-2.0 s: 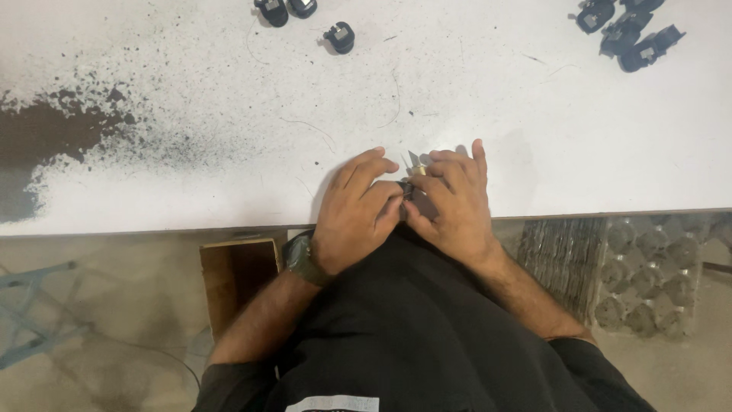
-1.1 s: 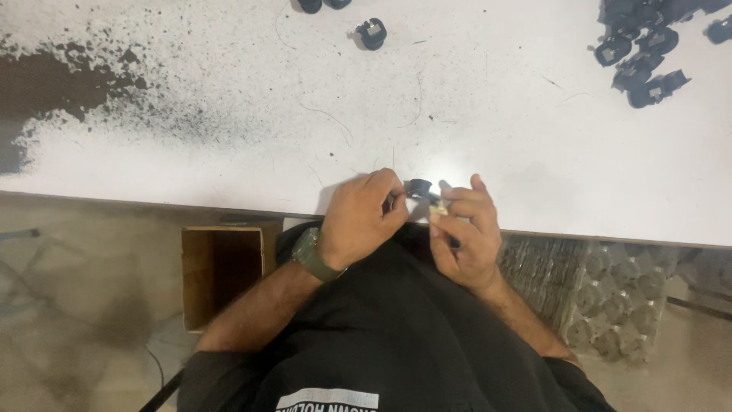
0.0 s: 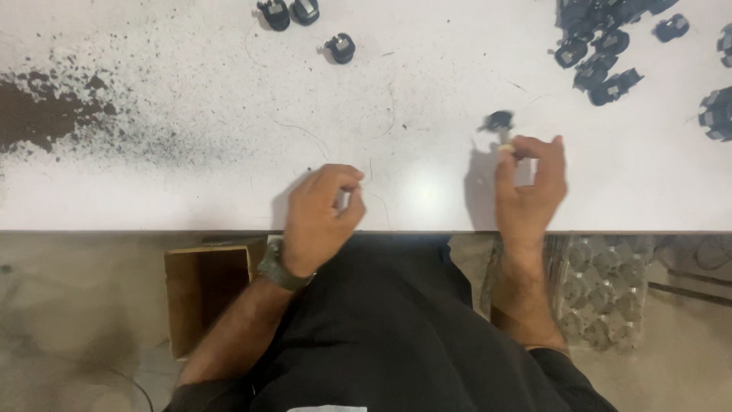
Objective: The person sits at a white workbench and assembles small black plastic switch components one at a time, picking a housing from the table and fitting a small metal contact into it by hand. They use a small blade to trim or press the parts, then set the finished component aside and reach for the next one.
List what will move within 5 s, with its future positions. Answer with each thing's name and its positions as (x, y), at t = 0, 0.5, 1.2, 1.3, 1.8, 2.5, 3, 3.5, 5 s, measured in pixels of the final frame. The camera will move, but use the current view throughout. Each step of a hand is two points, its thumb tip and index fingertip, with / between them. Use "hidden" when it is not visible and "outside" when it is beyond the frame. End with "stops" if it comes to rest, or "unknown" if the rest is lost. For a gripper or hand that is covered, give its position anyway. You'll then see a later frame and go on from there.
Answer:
small blade with taped handle: (506, 147) (495, 157) (481, 161) (481, 160) (469, 151) (419, 72) (424, 85) (423, 75) (419, 76)
small black plastic switch housing: (498, 121) (619, 96) stops
left hand: (358, 189)/(356, 185) (273, 163)/(251, 139) (342, 224)/(354, 185) (297, 228)/(308, 195) (240, 177)/(221, 163) (306, 168)/(297, 150) (369, 134)/(359, 136) (364, 116)/(353, 119) (361, 117)/(350, 119)
right hand: (504, 153)/(511, 142) (498, 163)/(508, 152) (482, 166)/(487, 155) (482, 166)/(488, 155) (472, 159)/(472, 145) (438, 78)/(429, 73) (438, 96)/(424, 92) (425, 92)/(421, 83) (421, 103)/(418, 90)

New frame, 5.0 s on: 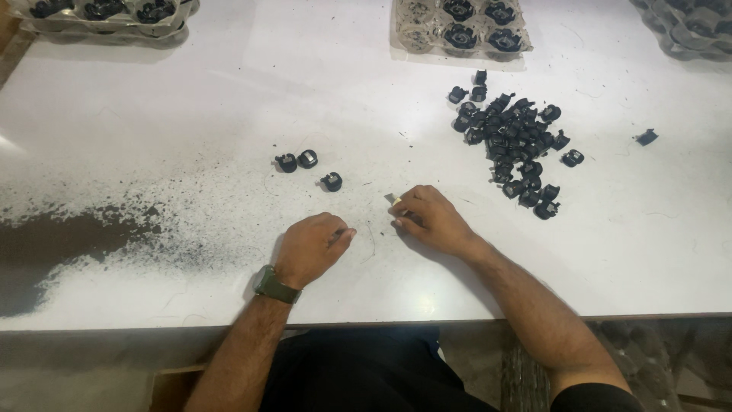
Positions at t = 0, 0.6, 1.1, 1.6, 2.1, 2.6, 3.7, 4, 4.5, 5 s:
left hand: (351, 234)/(342, 236) (352, 233)/(343, 235) (355, 231)/(346, 229) (353, 220)/(332, 178) (341, 222)/(352, 217) (357, 210)/(358, 210) (348, 209)/(336, 225) (372, 224)/(359, 238) (407, 223)/(418, 289) (402, 243)/(438, 315)
right hand: (398, 222)/(395, 212) (397, 222)/(396, 210) (400, 220)/(397, 203) (401, 218)/(398, 196) (403, 215)/(401, 195) (405, 210)/(402, 191) (404, 212)/(401, 193) (394, 217)/(396, 182) (411, 237)/(374, 240) (409, 233)/(404, 255)

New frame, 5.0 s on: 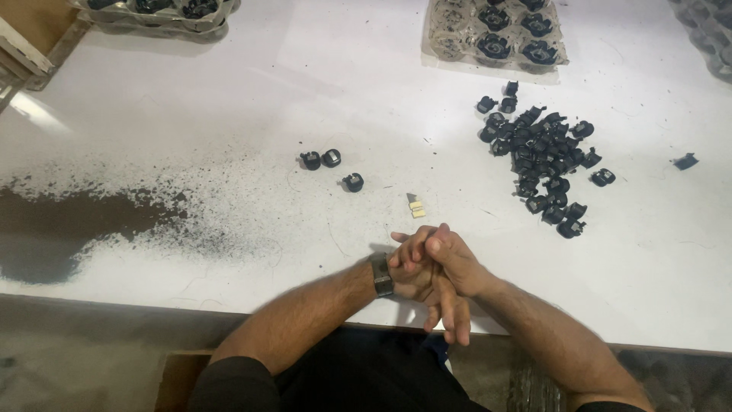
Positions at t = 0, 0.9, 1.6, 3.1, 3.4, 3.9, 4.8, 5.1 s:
left hand: (420, 249)/(450, 326) (461, 260)/(479, 252) (465, 249)/(469, 275) (468, 261)/(473, 233) (471, 248)/(481, 235) (484, 292)/(487, 220) (470, 262)/(473, 222) (449, 236)/(425, 211)
right hand: (428, 240)/(420, 262) (444, 228)/(427, 292) (498, 237)/(505, 280) (434, 219)/(417, 234) (436, 219)/(427, 231) (443, 218)/(407, 214) (437, 213)/(435, 189) (399, 264)/(391, 221)

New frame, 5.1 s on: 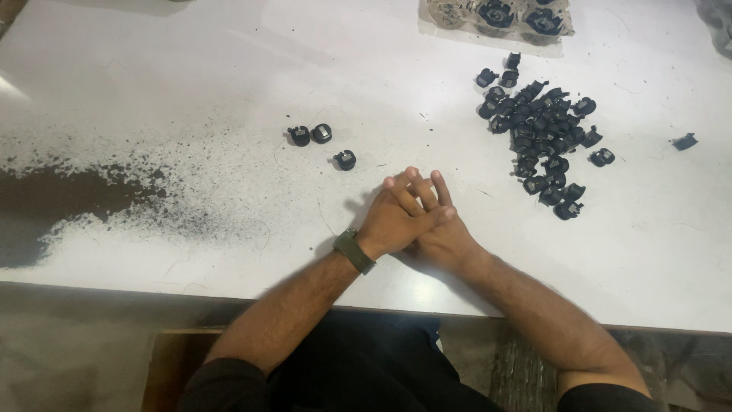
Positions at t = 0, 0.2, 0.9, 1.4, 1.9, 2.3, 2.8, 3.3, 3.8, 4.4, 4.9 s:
small blade with taped handle: (409, 183) (409, 183) (409, 183) (426, 192) (403, 249) (404, 262) (407, 266) (402, 294) (400, 300) (397, 301) (394, 301)
small black plastic switch housing: (345, 160) (345, 160) (345, 160) (371, 211) (384, 269) (389, 277) stops
left hand: (443, 215)/(419, 189) (446, 219)/(443, 186) (340, 150)/(334, 125) (368, 219)/(371, 206) (377, 280)/(386, 263) (378, 287)/(383, 274) (377, 296)/(377, 282) (380, 294)/(380, 284) stops
right hand: (392, 243)/(384, 199) (388, 263)/(386, 210) (425, 187)/(432, 179) (427, 197)/(433, 186) (406, 288)/(402, 260) (391, 294)/(401, 275) (391, 297)/(406, 280) (407, 308)/(422, 295) (400, 308)/(405, 298) (398, 308)/(403, 300) (401, 312)/(406, 305)

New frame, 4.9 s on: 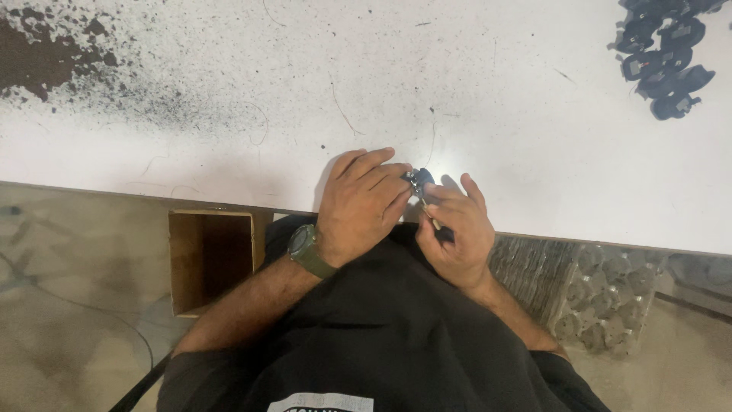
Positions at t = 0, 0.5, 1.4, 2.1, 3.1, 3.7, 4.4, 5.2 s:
small blade with taped handle: (428, 211) (433, 214) (442, 163) (447, 166) (433, 174) (431, 173) (432, 219) (546, 147)
small black plastic switch housing: (420, 181) (421, 180) (420, 179) (430, 185) (415, 190) (410, 189) (421, 190) (510, 112)
left hand: (406, 195)/(404, 186) (405, 189)/(409, 177) (403, 186)/(405, 169) (411, 189)/(410, 176) (392, 196)/(393, 191) (392, 187)/(388, 184) (410, 199)/(401, 194) (382, 105)/(372, 81)
right hand: (426, 212)/(434, 207) (426, 207)/(429, 201) (422, 195)/(436, 174) (427, 196)/(444, 180) (412, 203)/(429, 188) (411, 203)/(426, 185) (425, 211)/(435, 207) (528, 155)/(545, 148)

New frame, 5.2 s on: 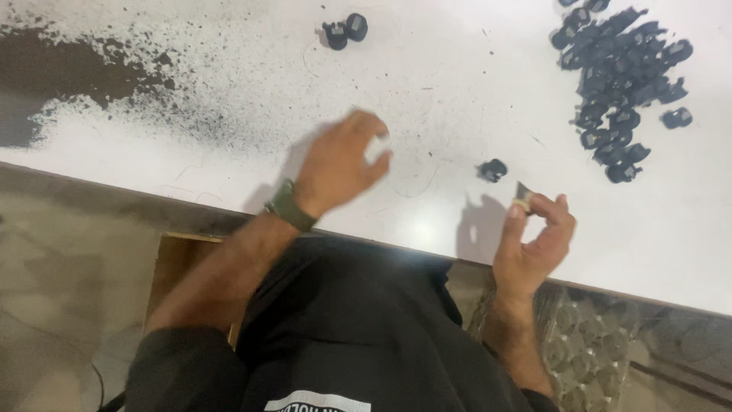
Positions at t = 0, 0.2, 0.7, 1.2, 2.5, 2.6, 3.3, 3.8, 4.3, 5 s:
small blade with taped handle: (523, 200) (484, 202) (469, 200) (422, 204) (416, 246) (416, 248) (417, 255) (412, 251) (412, 243) (425, 206)
small black plastic switch housing: (493, 171) (574, 128) stops
small black plastic switch housing: (334, 35) (334, 35) (374, 154) (409, 218) (410, 221) (410, 222) (409, 223) (403, 219) stops
left hand: (388, 153)/(382, 133) (353, 31)/outside (374, 167)/(370, 157) (395, 225)/(398, 215) (400, 240)/(401, 232) (401, 235)/(402, 228) (394, 234)/(396, 227) (387, 232)/(393, 222) (384, 225)/(385, 220) (380, 204)/(385, 198)
right hand: (507, 206)/(522, 201) (496, 208)/(502, 201) (471, 221)/(464, 207) (403, 233)/(417, 209) (413, 245)/(418, 239) (413, 247)/(418, 242) (413, 248)/(416, 247) (410, 245)/(409, 239) (410, 238)/(407, 233) (403, 235)/(418, 214)

